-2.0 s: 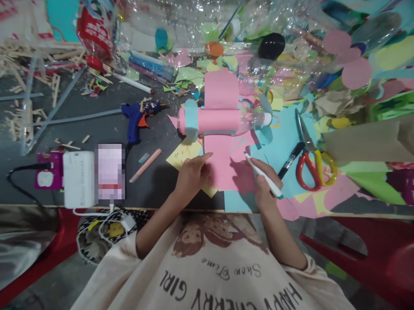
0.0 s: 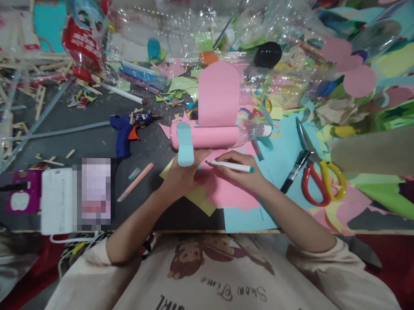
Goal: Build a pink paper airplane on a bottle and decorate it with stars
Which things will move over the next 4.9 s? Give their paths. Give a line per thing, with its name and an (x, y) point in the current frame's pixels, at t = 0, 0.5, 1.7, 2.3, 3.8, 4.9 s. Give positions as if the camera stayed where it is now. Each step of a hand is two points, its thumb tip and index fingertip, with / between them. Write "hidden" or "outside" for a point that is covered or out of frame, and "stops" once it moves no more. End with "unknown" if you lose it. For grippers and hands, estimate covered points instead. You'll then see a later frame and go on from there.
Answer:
white marker with teal end: (232, 166) (226, 165) (233, 165) (245, 163) (253, 173) (247, 181)
left hand: (203, 173)/(209, 154) (204, 173)/(206, 151) (204, 173)/(207, 151) (206, 174)/(206, 151) (212, 176)/(208, 148) (214, 177)/(208, 150)
right hand: (215, 167)/(214, 166) (211, 168)/(209, 166) (218, 163)/(218, 169) (228, 163)/(230, 166) (239, 166)/(239, 168) (233, 174)/(232, 177)

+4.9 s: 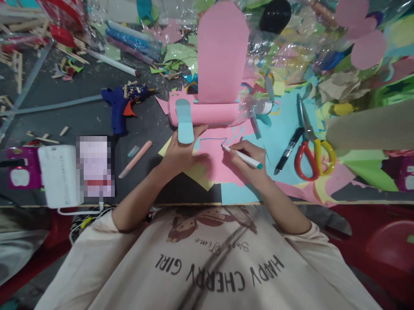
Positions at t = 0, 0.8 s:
white marker with teal end: (243, 158) (234, 166)
right hand: (230, 152)/(229, 155) (220, 162)/(218, 165)

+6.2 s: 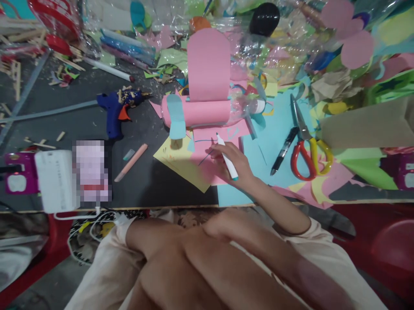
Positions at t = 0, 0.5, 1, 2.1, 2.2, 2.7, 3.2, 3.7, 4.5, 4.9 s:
white marker with teal end: (227, 158) (227, 156) (227, 157) (222, 162) (221, 162) (222, 158) (227, 146) (227, 139) stops
right hand: (216, 159)/(209, 149) (216, 158)/(209, 148) (217, 157)/(208, 151) (209, 160)/(209, 167) (208, 160)/(208, 167) (210, 155)/(209, 164) (212, 140)/(214, 150) (215, 133)/(214, 140) stops

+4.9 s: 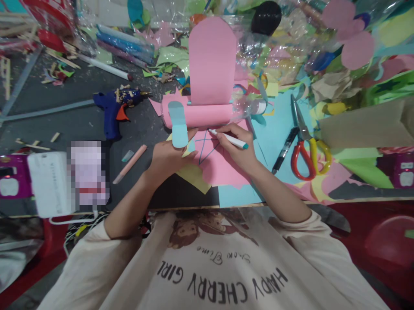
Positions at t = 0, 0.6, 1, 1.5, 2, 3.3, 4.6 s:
white marker with teal end: (229, 139) (234, 144) (237, 147) (239, 147) (238, 150) (218, 148) (235, 153)
right hand: (216, 134)/(216, 138) (220, 140)/(225, 148) (222, 146)/(229, 152) (227, 148)/(232, 152) (224, 154)/(230, 160) (208, 147)/(201, 149) (225, 153)/(224, 160)

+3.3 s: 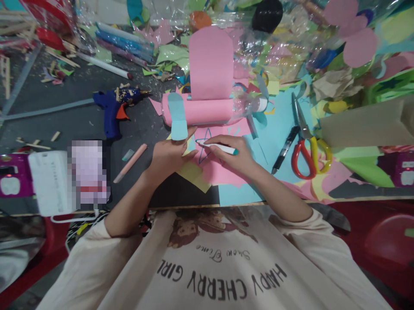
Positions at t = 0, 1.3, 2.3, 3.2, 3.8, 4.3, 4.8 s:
white marker with teal end: (218, 147) (235, 152) (238, 153) (232, 136) (225, 142) (236, 133) (237, 132)
left hand: (196, 148)/(191, 132) (195, 149)/(189, 135) (194, 149)/(190, 133) (198, 152)/(197, 140) (198, 152)/(198, 132) (202, 145)/(203, 131) (203, 150)/(201, 129)
right hand: (208, 146)/(201, 148) (226, 152)/(224, 159) (228, 153)/(230, 163) (243, 123)/(221, 129) (242, 127)/(218, 135) (242, 122)/(223, 129) (222, 130)/(225, 130)

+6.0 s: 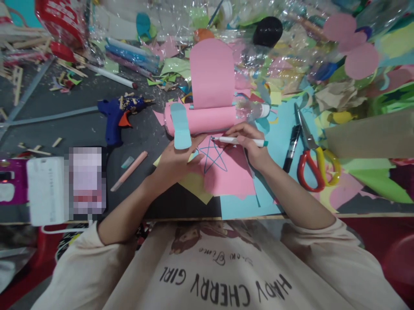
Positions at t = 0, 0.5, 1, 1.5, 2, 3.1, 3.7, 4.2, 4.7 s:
right hand: (234, 136)/(229, 137) (243, 134)/(229, 136) (244, 133)/(229, 135) (244, 133)/(227, 138) (225, 140)/(226, 140) (223, 141)/(222, 143) (222, 144)/(221, 149) (223, 143)/(222, 148) (225, 139)/(225, 142)

